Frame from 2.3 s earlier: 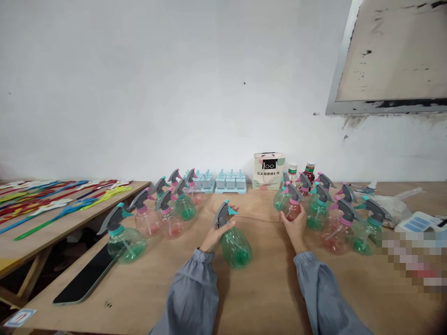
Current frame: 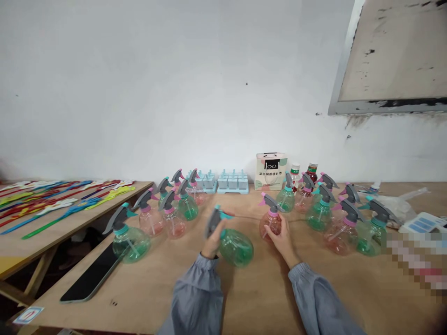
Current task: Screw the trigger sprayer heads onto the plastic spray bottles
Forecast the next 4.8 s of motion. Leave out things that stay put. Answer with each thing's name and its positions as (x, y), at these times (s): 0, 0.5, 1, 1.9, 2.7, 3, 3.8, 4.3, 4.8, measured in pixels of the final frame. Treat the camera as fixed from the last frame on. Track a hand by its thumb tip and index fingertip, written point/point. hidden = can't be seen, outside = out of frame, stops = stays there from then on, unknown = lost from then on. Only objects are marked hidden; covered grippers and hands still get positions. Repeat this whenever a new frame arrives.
green spray bottle with teal collar: (233, 243) (154, 248) (154, 247) (154, 243) stops
pink spray bottle: (271, 222) (271, 221) (271, 221) (266, 223) (238, 240) (237, 240) (236, 243) (239, 243) hidden
green spray bottle with teal collar: (286, 196) (286, 196) (286, 196) (286, 196) (285, 197) (279, 206) (268, 231) stops
left hand: (222, 216)/(224, 216) (150, 210)/(145, 214) (147, 221)/(141, 224) (166, 229)/(163, 220) (237, 218)/(232, 210) (236, 218)/(231, 209) (237, 219)/(232, 206) (232, 221)/(230, 209) unknown
right hand: (266, 225)/(276, 213) (266, 225)/(275, 213) (266, 225)/(275, 213) (260, 229)/(270, 214) (279, 190)/(291, 185) (273, 202)/(284, 197) (266, 215)/(270, 215) (267, 217)/(271, 209) (264, 226)/(273, 215)

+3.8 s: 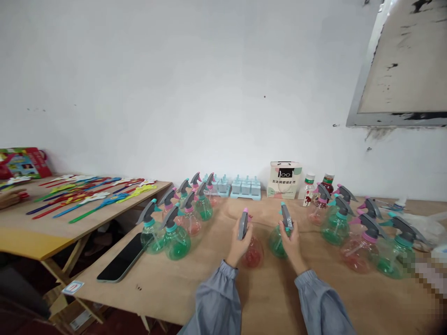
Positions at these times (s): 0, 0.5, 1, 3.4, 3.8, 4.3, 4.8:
pink spray bottle: (250, 247) (253, 246) hidden (248, 250) (233, 241) (227, 230) (224, 197)
right hand: (280, 223)/(283, 223) (280, 224)/(284, 217) (277, 233)/(285, 223) stops

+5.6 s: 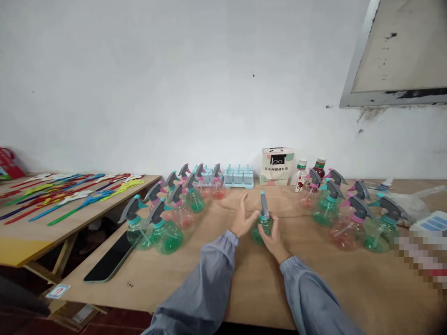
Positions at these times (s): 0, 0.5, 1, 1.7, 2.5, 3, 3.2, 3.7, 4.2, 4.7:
green spray bottle with teal collar: (263, 226) (245, 233) (241, 236) (244, 245) (246, 244) (246, 242) (246, 244) (229, 227) (219, 216) (211, 201)
pink spray bottle: (349, 229) (349, 229) (332, 227) (280, 220) stops
left hand: (257, 210)/(247, 192) (249, 212)/(242, 198) (237, 211)/(235, 199) (241, 215)/(240, 213) (238, 212)/(240, 211) (236, 214)/(241, 207) (238, 212)/(241, 213) (238, 212)/(230, 204) (224, 216)/(213, 208) (216, 199)/(205, 193)
right hand: (260, 226)/(265, 215) (342, 223)/(368, 220) (317, 222)/(335, 218) (270, 222)/(282, 210) (270, 223)/(281, 211) stops

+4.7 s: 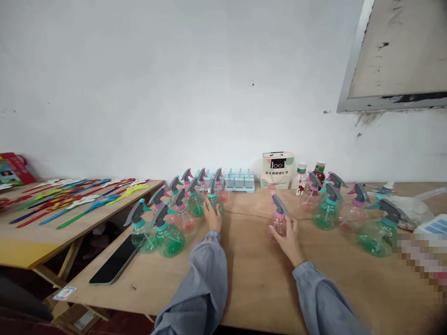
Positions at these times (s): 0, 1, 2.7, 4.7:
pink spray bottle: (279, 223) (238, 231) hidden (207, 215)
green spray bottle with teal collar: (326, 211) (328, 207) (282, 224) (281, 224)
left hand: (218, 203)/(207, 196) (246, 225)/(236, 205) unknown
right hand: (271, 226)/(280, 215) (317, 211)/(344, 208) (274, 235)/(291, 218) (274, 234)/(290, 217)

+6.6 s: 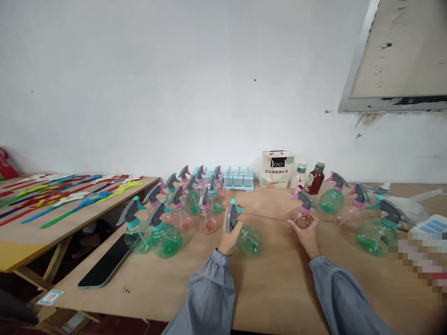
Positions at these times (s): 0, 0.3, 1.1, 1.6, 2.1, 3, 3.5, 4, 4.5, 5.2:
green spray bottle with teal collar: (246, 235) (252, 242) (252, 258) (253, 256) (252, 264) (250, 260) (242, 248) (195, 240) (196, 237) (198, 237)
pink spray bottle: (302, 216) (292, 230) (295, 231) (295, 231) (294, 231) (295, 230) (296, 230) (296, 230) (295, 229) (279, 231)
left hand: (244, 219)/(240, 208) (239, 216)/(239, 211) (244, 219)/(250, 225) (235, 218)/(246, 216) (243, 220)/(250, 228) (239, 218)/(247, 224) (236, 216)/(239, 212) (198, 216)/(193, 217) (190, 214)/(184, 219) (285, 230)/(267, 205)
right hand: (288, 225)/(304, 217) (282, 234)/(296, 224) (284, 233)/(298, 223) (284, 233)/(298, 223) (284, 233)/(298, 223) (284, 233)/(298, 222) (285, 233)/(298, 222) (285, 232)/(298, 223) (284, 233)/(299, 222) (276, 245)/(281, 224)

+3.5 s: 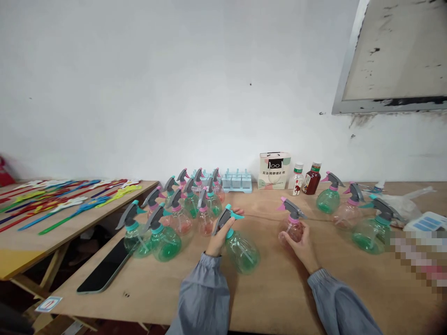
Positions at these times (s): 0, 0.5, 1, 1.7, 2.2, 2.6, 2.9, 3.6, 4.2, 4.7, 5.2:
green spray bottle with teal collar: (240, 248) (194, 241) (195, 238) stops
pink spray bottle: (293, 229) (292, 229) (292, 228) (275, 230) (258, 237) (259, 237) (258, 238) (262, 247) (260, 250) (262, 252) (262, 246)
green spray bottle with teal collar: (372, 231) (372, 231) (372, 231) (372, 231) (372, 231) (363, 231) (328, 235) (293, 224) (298, 224) stops
left hand: (233, 217)/(237, 212) (197, 217)/(192, 218) (189, 216)/(183, 221) (282, 229)/(265, 205) (263, 226)/(259, 206) (266, 226)/(263, 207) (266, 221)/(261, 205) (263, 218)/(263, 211) (257, 223)/(257, 221) (258, 224)/(262, 217) (254, 221)/(254, 219)
right hand: (283, 232)/(295, 221) (283, 232)/(295, 222) (282, 233)/(296, 221) (274, 244)/(279, 223) (364, 227)/(409, 231) (347, 229)/(378, 229) (316, 237)/(336, 228) (287, 226)/(300, 217) (290, 225)/(305, 218) stops

